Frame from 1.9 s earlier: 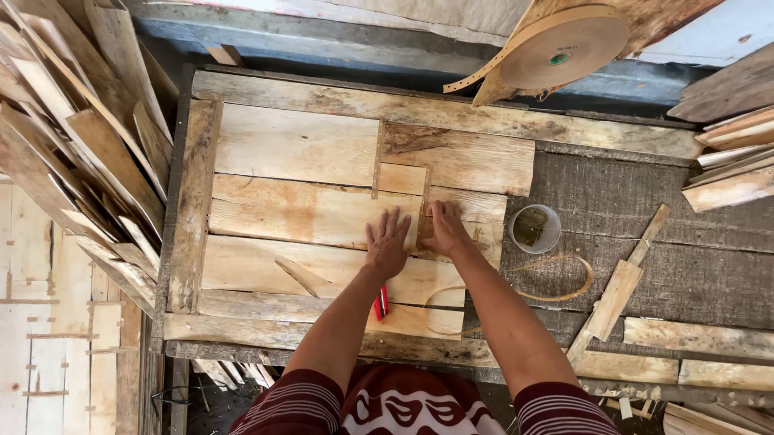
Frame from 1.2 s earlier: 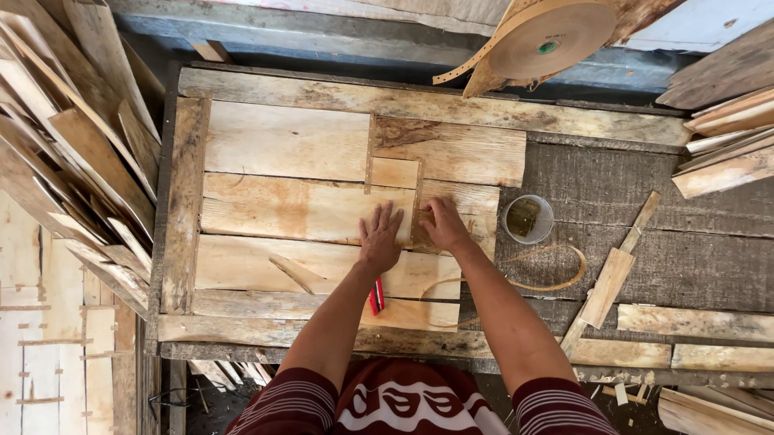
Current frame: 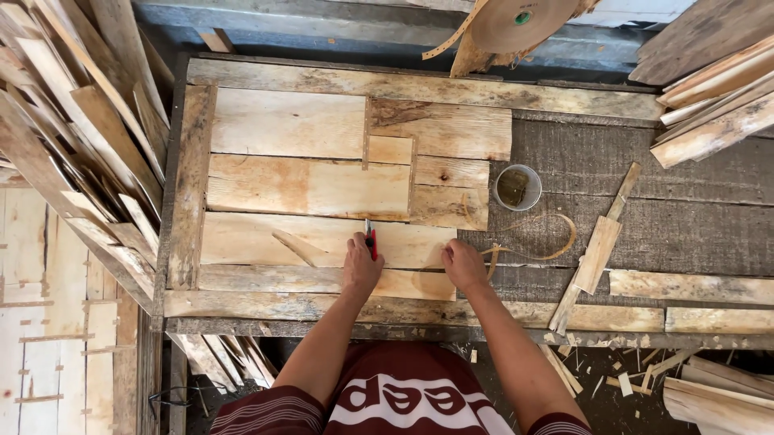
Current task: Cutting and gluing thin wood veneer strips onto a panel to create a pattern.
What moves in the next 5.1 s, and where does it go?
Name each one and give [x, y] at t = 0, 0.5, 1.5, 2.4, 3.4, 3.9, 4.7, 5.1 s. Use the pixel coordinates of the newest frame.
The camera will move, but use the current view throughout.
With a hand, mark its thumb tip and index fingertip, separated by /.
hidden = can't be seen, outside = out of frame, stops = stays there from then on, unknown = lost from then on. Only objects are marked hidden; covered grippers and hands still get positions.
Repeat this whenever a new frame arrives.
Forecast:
red utility knife: [371, 243] [406, 245] [474, 215] [422, 226] [414, 222] [408, 225] stops
left hand: [379, 255]/[364, 238] [413, 261]/[394, 238] [401, 256]/[399, 230] [402, 256]/[400, 230] [403, 256]/[401, 229] [398, 255]/[401, 227] stops
right hand: [442, 250]/[449, 252] [417, 249]/[418, 249] [467, 222]/[468, 223] [426, 243]/[424, 225] [419, 248]/[421, 219] [411, 252]/[419, 221] [407, 259]/[413, 224] [404, 260]/[415, 224]

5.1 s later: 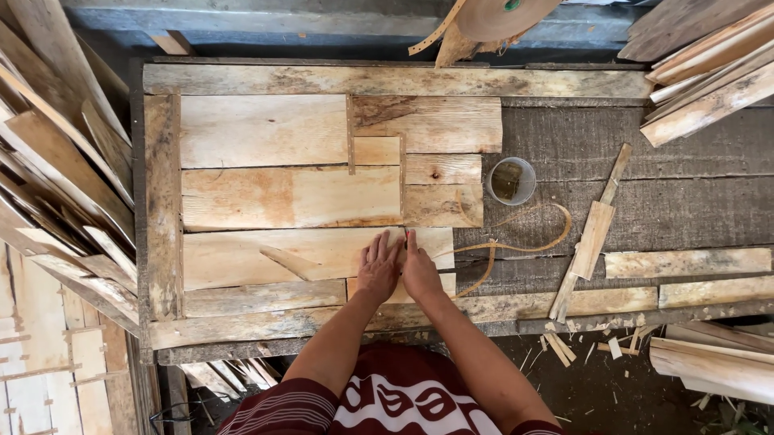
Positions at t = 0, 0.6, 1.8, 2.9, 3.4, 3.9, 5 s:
red utility knife: [408, 238] [405, 237] [426, 252] [424, 231] [420, 228] [423, 227] [430, 225]
right hand: [406, 266]/[415, 228] [407, 260]/[413, 227] [435, 261]/[427, 245] [433, 235]/[422, 224] [433, 232]/[421, 223] [433, 231]/[423, 221] [442, 228]/[432, 219]

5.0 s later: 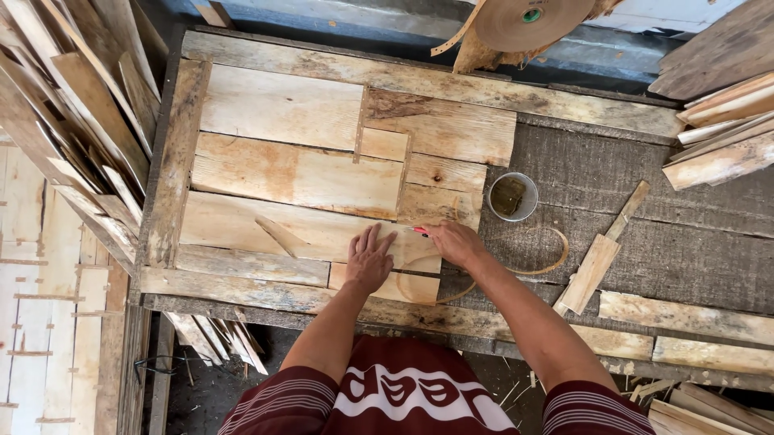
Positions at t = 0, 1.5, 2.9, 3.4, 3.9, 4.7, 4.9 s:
red utility knife: [421, 231] [449, 233] [410, 229] stops
right hand: [432, 235]/[424, 225] [459, 240]/[450, 230] [418, 234]/[413, 226] stops

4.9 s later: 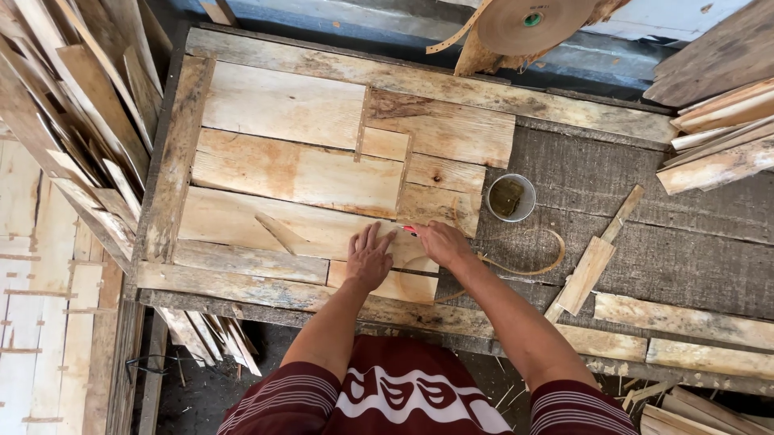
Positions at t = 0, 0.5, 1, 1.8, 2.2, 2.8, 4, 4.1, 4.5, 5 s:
red utility knife: [411, 230] [417, 231] [421, 231] [431, 233] [435, 233] [439, 234] [452, 236] [451, 236] [459, 241] [447, 228]
right hand: [421, 233]/[413, 224] [426, 235]/[421, 233] [430, 235]/[426, 230] [442, 237]/[435, 231] [446, 239]/[439, 231] [450, 236]/[445, 231] [464, 244]/[457, 235] [465, 243]/[457, 235] [471, 247]/[461, 233] [447, 235]/[449, 226]

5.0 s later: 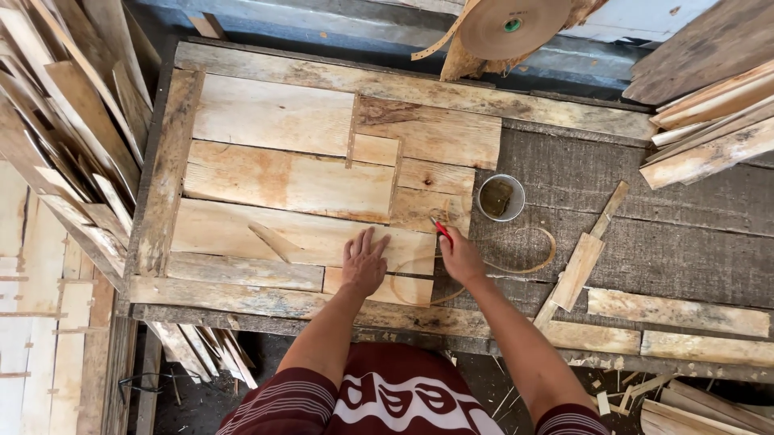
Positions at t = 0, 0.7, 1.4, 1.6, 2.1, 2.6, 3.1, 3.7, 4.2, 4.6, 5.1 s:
red utility knife: [443, 231] [407, 234] [405, 232] [405, 231] [407, 230] [414, 232] [415, 232] [421, 232] [422, 233] [431, 234] [424, 234]
right hand: [442, 237]/[444, 228] [419, 243]/[407, 226] [416, 240]/[403, 226] [417, 239]/[404, 225] [419, 234]/[404, 224] [435, 233]/[412, 226] [440, 234]/[414, 225] [440, 234]/[420, 225] [440, 237]/[423, 230] [444, 236]/[429, 228] [436, 239]/[424, 228]

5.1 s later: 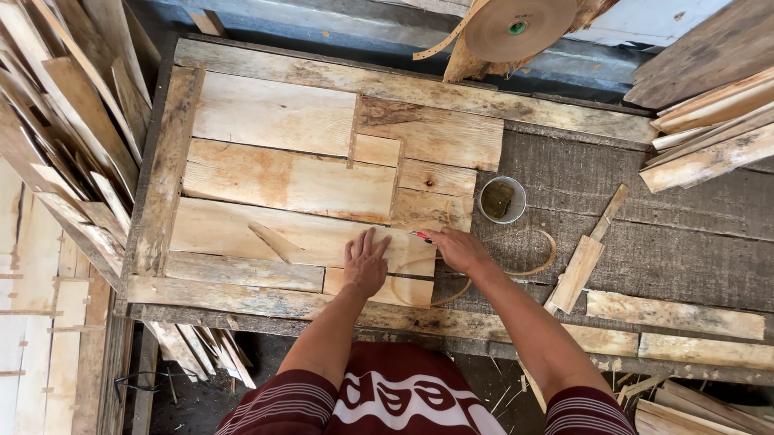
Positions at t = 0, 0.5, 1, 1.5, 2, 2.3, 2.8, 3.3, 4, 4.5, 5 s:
red utility knife: [424, 236] [425, 235] [427, 236] [427, 236] [432, 237] [442, 239] [451, 241] [445, 231] [429, 228] stops
right hand: [437, 240]/[425, 229] [437, 239]/[426, 230] [438, 240]/[427, 228] [439, 240]/[428, 230] [449, 240]/[433, 229] [453, 242]/[439, 232] [465, 244]/[452, 234] [442, 238]/[448, 236] [431, 238]/[437, 232] stops

